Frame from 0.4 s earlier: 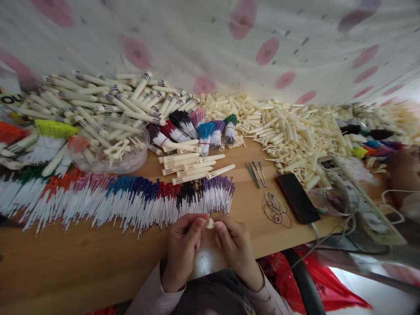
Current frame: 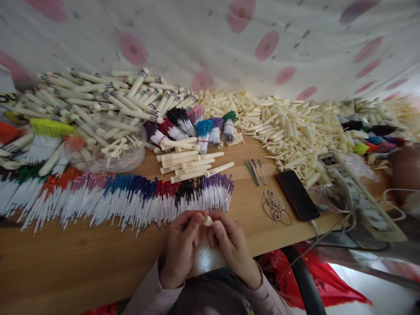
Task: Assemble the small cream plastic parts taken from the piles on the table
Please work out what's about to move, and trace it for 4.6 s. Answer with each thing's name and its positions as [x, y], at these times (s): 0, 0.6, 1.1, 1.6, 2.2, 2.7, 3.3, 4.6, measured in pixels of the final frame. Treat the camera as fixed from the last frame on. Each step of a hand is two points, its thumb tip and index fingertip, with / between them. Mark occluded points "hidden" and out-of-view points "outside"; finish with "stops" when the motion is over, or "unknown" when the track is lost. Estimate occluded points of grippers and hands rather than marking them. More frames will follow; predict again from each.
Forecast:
small cream plastic part with stem: [208, 221] [209, 225] [210, 225] [209, 225] [213, 222] [215, 223] [214, 220] [215, 270]
left hand: [201, 213]/[206, 216] [202, 214]/[206, 217] [203, 214]/[207, 219] [204, 214]/[208, 220] [205, 217]/[209, 218] [209, 219]/[214, 222] [210, 215]/[213, 216] [230, 259]/[217, 285]
right hand: [212, 223]/[208, 230] [214, 219]/[211, 237] [208, 227]/[211, 229] [214, 220]/[208, 237] [217, 224]/[212, 243] [217, 223]/[215, 241] [220, 217]/[217, 237] [224, 249]/[242, 265]

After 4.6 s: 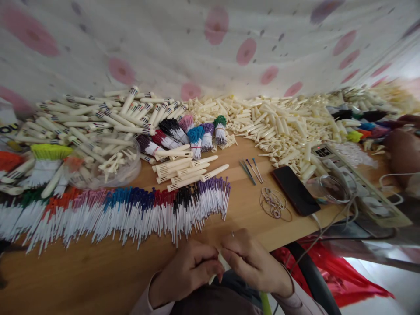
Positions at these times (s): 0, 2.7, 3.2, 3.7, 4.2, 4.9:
small cream plastic part with stem: hidden [239, 158] [210, 229] stops
left hand: [228, 262]/[219, 290] [189, 219]/[189, 234] [192, 220]/[191, 235] [200, 220]/[201, 229] [205, 220]/[206, 228] [205, 221]/[206, 228]
right hand: [222, 252]/[241, 266] [239, 157]/[242, 158] [210, 234]/[214, 231] [213, 233]/[212, 242] [214, 232]/[215, 239] [217, 231]/[215, 240]

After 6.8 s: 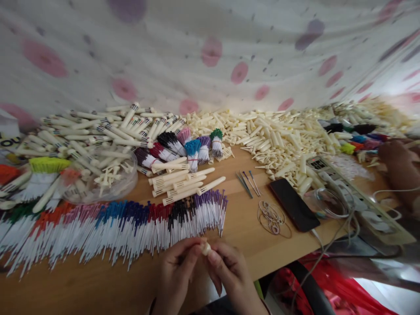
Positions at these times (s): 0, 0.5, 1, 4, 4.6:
small cream plastic part with stem: [206, 249] [205, 260] [218, 293] hidden hidden
left hand: [201, 243]/[204, 237] [209, 261]/[211, 270] [228, 301]/outside [212, 203]/[210, 205] [201, 195]/[205, 208]
right hand: [208, 251]/[207, 271] [219, 262]/[223, 273] [220, 286]/[237, 309] [228, 150]/[230, 147] [234, 186]/[236, 189]

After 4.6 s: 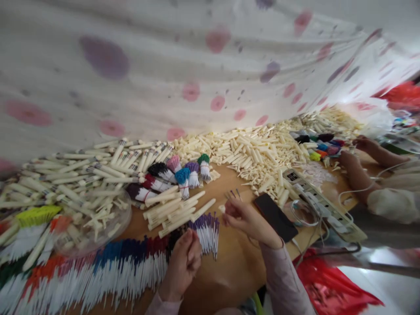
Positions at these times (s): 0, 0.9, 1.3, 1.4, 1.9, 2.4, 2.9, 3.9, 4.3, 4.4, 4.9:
small cream plastic part with stem: [222, 209] [208, 247] [199, 271] [205, 252] [203, 248] [202, 249] [201, 248] [198, 250] [199, 247] stops
left hand: [193, 233]/[198, 240] [166, 225]/[169, 236] [177, 227]/[178, 233] [181, 230]/[183, 237] [196, 243]/[194, 250] [193, 242]/[193, 252] [193, 241]/[193, 252] [192, 242]/[190, 255] [191, 238]/[194, 243] [192, 238]/[196, 242] [195, 240]/[197, 243]
right hand: [222, 214]/[224, 216] [181, 306]/[183, 305] [202, 270]/[199, 274] [209, 255]/[207, 257] [208, 249]/[207, 250] [206, 250]/[207, 256] [205, 251]/[205, 260] [203, 253]/[207, 274] [203, 246]/[208, 271] [204, 245]/[208, 270] [204, 250]/[199, 250]

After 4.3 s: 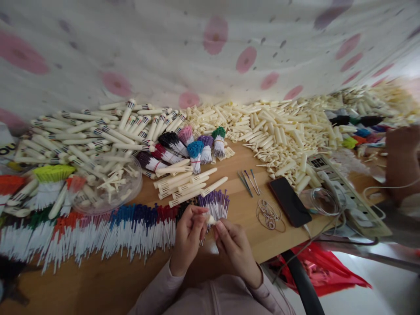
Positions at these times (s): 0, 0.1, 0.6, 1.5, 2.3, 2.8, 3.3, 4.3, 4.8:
small cream plastic part with stem: [211, 220] [213, 220] [213, 220] [215, 225] [129, 192] hidden hidden hidden hidden
small cream plastic part with stem: hidden hidden hidden hidden hidden hidden hidden [226, 198] [217, 224]
left hand: [204, 212]/[206, 216] [206, 212]/[208, 215] [207, 214]/[208, 216] [212, 218]/[216, 221] [179, 212]/[180, 227] [188, 228]/[196, 224] [194, 231]/[201, 227] [197, 212]/[200, 213] [203, 220]/[207, 217]
right hand: [216, 221]/[219, 242] [218, 220]/[218, 241] [215, 224]/[210, 223] [217, 230]/[224, 249] [136, 202]/[143, 191] [233, 183]/[232, 189] [262, 158]/[264, 155] [228, 199]/[229, 198] [216, 228]/[217, 226]

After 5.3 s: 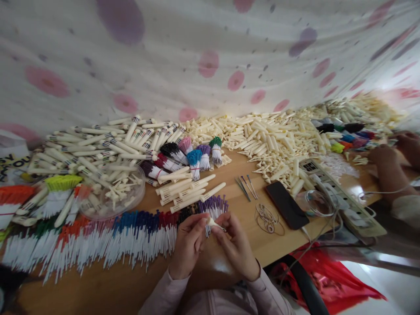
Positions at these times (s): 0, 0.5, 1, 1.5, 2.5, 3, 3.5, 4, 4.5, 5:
small cream plastic part with stem: [213, 223] [211, 218] [208, 216] [207, 219] [206, 219] [211, 258] [209, 255] [206, 239] [149, 192] hidden
left hand: [206, 219]/[209, 217] [205, 214]/[208, 214] [203, 213]/[206, 214] [202, 215]/[203, 217] [209, 220]/[214, 221] [215, 262]/[210, 280] [215, 255]/[197, 273] [206, 241]/[201, 256] [168, 226]/[176, 234] [179, 218]/[186, 228]
right hand: [215, 223]/[214, 228] [212, 218]/[212, 225] [211, 214]/[211, 228] [212, 219]/[208, 230] [215, 222]/[220, 239] [211, 251]/[217, 261] [211, 252]/[219, 266] [205, 238]/[210, 246] [144, 199]/[160, 196] [238, 176]/[243, 182]

